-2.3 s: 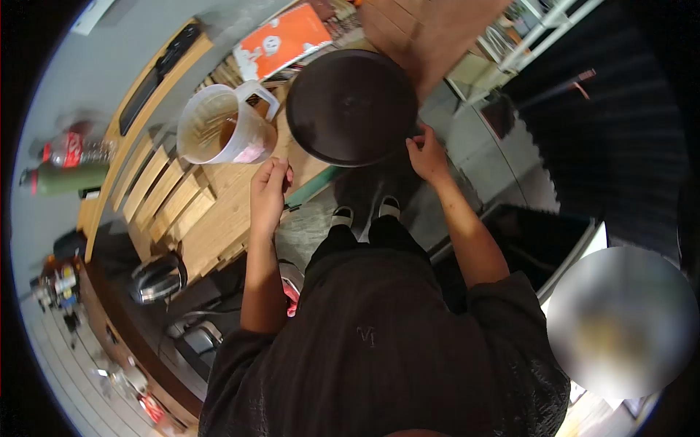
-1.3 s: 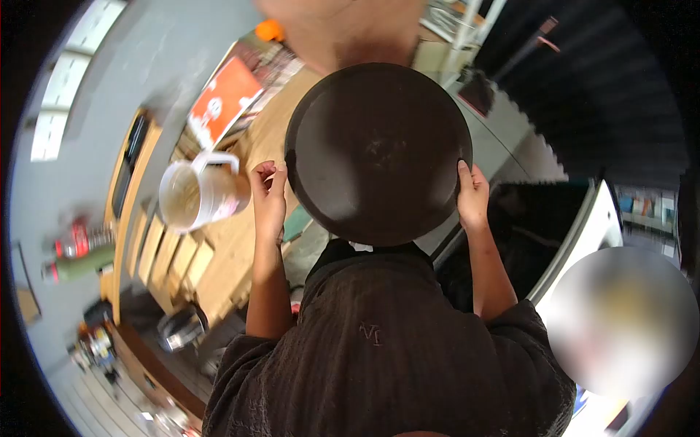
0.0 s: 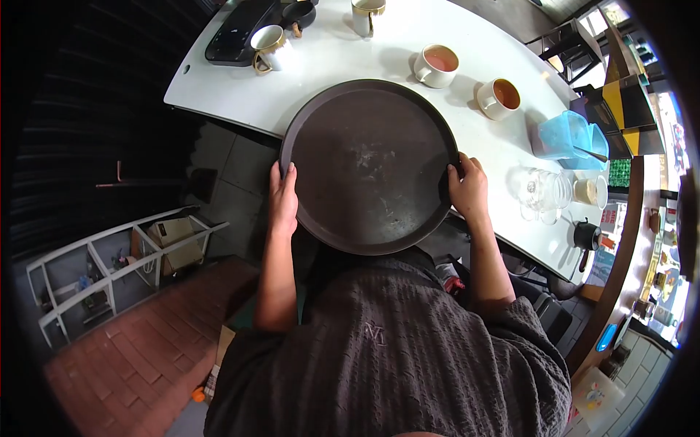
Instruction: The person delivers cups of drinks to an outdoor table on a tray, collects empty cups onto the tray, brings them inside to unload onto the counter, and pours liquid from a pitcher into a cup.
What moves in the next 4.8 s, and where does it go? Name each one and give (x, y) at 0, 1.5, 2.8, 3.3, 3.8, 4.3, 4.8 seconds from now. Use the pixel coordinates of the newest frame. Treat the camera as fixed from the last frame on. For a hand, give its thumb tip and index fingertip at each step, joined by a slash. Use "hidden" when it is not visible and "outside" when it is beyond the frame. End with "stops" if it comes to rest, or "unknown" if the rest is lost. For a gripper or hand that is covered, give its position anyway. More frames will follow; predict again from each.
round dark serving tray: (370, 166) (359, 145) (380, 140) (379, 140) (393, 133) stops
white cup with pink drink: (437, 66) (428, 55) (415, 86) (415, 86) (415, 86) (422, 85) (425, 87)
white cup with amber tea: (499, 98) (499, 98) (500, 97) (506, 90) (459, 89) (370, 123) (367, 129)
left hand: (286, 159)/(293, 154) (289, 139)/(285, 126) (307, 130)/(300, 128) (299, 148)/(296, 137) (316, 134)/(312, 123) stops
right hand: (454, 165)/(458, 152) (433, 67)/(420, 76) (496, 97)/(481, 96) (506, 101)/(494, 108) (481, 117)/(468, 130) (390, 141)/(382, 154) (392, 144)/(391, 156)

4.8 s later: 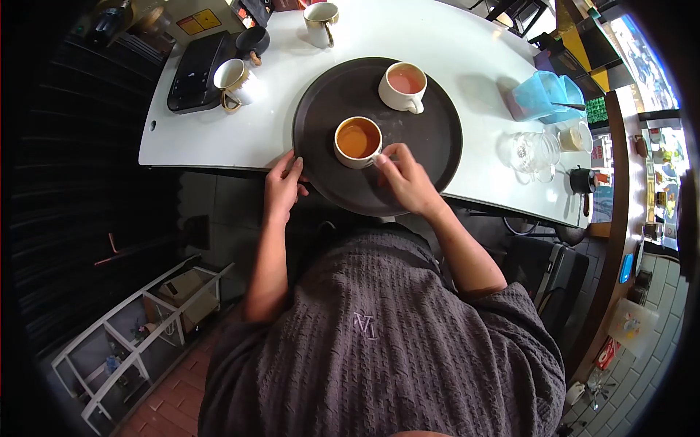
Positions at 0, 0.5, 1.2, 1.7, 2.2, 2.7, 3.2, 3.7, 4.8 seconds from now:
round dark serving tray: (377, 137) (378, 136) (366, 154) (245, 221) (156, 246) (100, 202) (87, 167) (97, 119) (132, 45)
white cup with pink drink: (402, 86) (405, 85) (397, 100) (243, 180) (130, 221) (81, 178) (77, 149) (89, 106) (128, 36)
white cup with amber tea: (358, 142) (357, 143) (338, 164) (209, 241) (130, 262) (81, 216) (73, 169) (84, 113) (127, 28)
left hand: (302, 157)/(297, 149) (311, 166)/(312, 174) (295, 188)/(296, 187) (187, 253)/(193, 252) (131, 268)/(134, 269) (85, 225)/(91, 223) (74, 169)/(79, 169) (86, 107)/(91, 108) (141, 21)/(147, 21)
right hand: (386, 150)/(386, 162) (437, 87)/(446, 85) (429, 98)/(437, 102) (305, 159)/(305, 149) (163, 197)/(171, 192) (105, 161)/(108, 151) (99, 145)/(104, 132) (106, 114)/(122, 101) (127, 46)/(138, 40)

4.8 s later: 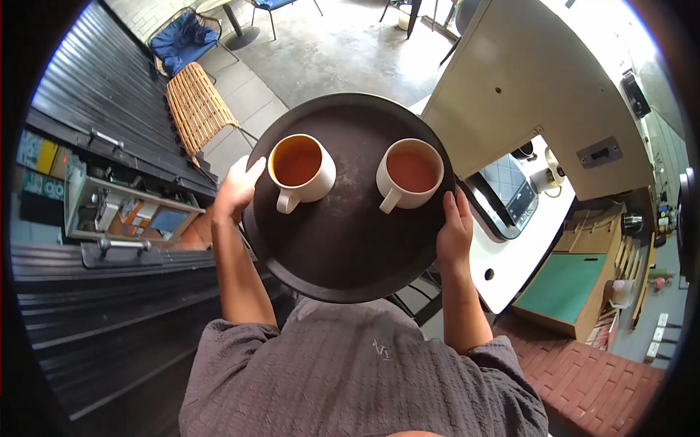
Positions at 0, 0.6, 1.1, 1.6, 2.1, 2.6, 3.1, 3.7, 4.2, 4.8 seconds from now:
round dark serving tray: (349, 198) (280, 91) (279, 49) (288, 7) outside outside outside outside stops
white cup with pink drink: (410, 174) (325, 62) (313, 24) outside outside outside outside outside outside outside
white cup with amber tea: (302, 167) (257, 77) (258, 43) (268, 8) outside outside outside (200, 1) stops
left hand: (260, 157)/(254, 158) (223, 74)/(237, 74) (233, 47)/(248, 48) (248, 11)/(258, 13) outside outside outside (192, 3)/(197, 3) stops
right hand: (451, 189)/(443, 174) (370, 78)/(382, 84) (340, 26)/(344, 30) outside outside outside outside outside outside outside

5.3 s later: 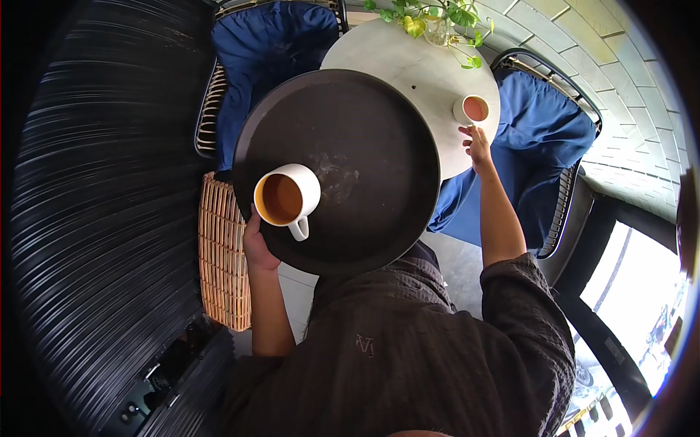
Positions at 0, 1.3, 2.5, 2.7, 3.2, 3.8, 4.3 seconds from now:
round dark serving tray: (336, 172) (291, 178) (247, 195) (248, 193) (249, 192) (267, 182) (278, 199)
white cup with amber tea: (287, 196) (245, 192) (353, 82) stops
left hand: (254, 204)/(272, 190) (224, 188)/(247, 176) (204, 204)/(211, 214) (206, 198)/(214, 204) (209, 197)/(214, 198) (224, 175)/(229, 175) (232, 198)/(235, 197)
right hand: (473, 122)/(465, 125) (273, 208)/(270, 214) (361, 94)/(354, 101) (363, 91)/(357, 100) (362, 94)/(358, 100) (407, 135)/(418, 138) (409, 136)/(404, 143)

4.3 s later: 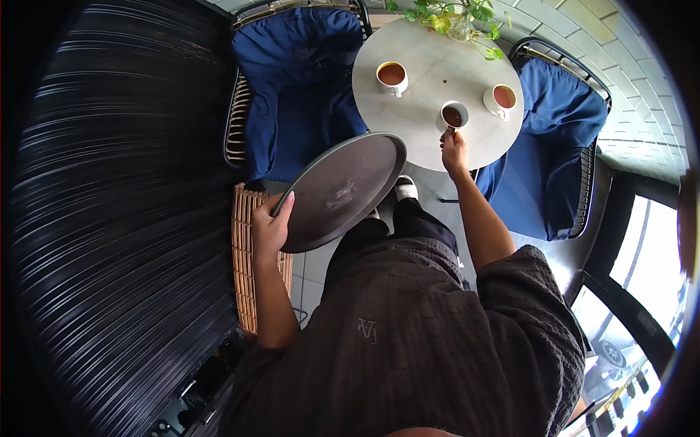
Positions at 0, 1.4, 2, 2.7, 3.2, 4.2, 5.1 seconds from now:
round dark serving tray: (339, 192) (492, 361) (528, 391) (562, 377) (554, 381) (556, 368) (557, 388)
white mug with gold handle: (453, 116) (522, 404) (532, 410) (554, 368) (555, 353) (549, 359) (577, 398)
left hand: (291, 193)/(292, 194) (507, 351)/(506, 342) (544, 380)/(544, 376) (570, 370)/(571, 367) (556, 382)/(557, 377) (562, 367)/(556, 364) (564, 378)/(561, 374)
right hand: (447, 127)/(442, 135) (513, 403)/(504, 409) (528, 408)/(519, 411) (556, 367)/(550, 369) (559, 352)/(554, 357) (548, 358)/(545, 358) (572, 401)/(570, 398)

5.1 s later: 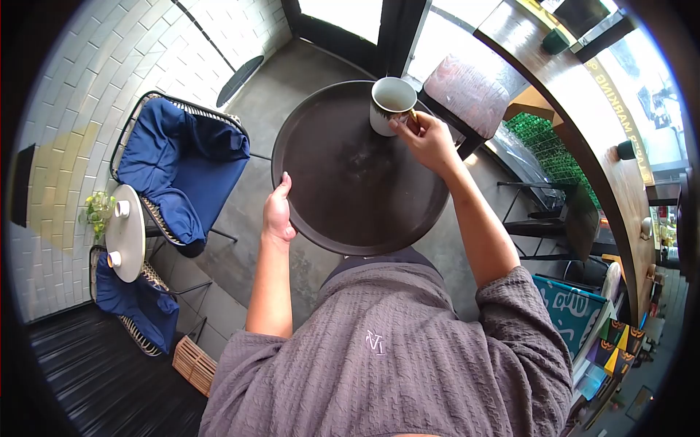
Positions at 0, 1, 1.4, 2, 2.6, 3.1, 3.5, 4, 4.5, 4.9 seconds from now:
round dark serving tray: (361, 167) (429, 150) (420, 155) (363, 170) (361, 166) (364, 157) (361, 158) (370, 157) (379, 164) (388, 169)
white mug with gold handle: (392, 106) (431, 87) (420, 93) (371, 108) (357, 116) (352, 114) (354, 109) (381, 96) (399, 102) (413, 108)
dark green cup with white interior: (555, 42) (552, 38) (556, 33) (502, 134) (442, 136) (443, 131) (448, 137) (417, 124) (358, 144) (362, 146)
left hand: (287, 170)/(308, 170) (365, 169)/(373, 164) (361, 180)/(368, 174) (296, 196)/(306, 192) (300, 195)/(310, 191) (313, 188)/(318, 184) (306, 188)/(312, 186) (305, 177)/(322, 169) (312, 181)/(332, 175) (317, 179)/(338, 173)
right hand: (393, 121)/(402, 127) (541, 37)/(565, 45) (546, 31)/(561, 34) (487, 146)/(501, 124) (438, 135)/(439, 137) (446, 126)/(437, 132) (439, 141)/(444, 141) (397, 152)/(406, 111) (347, 165)/(348, 123) (401, 175)/(403, 138)

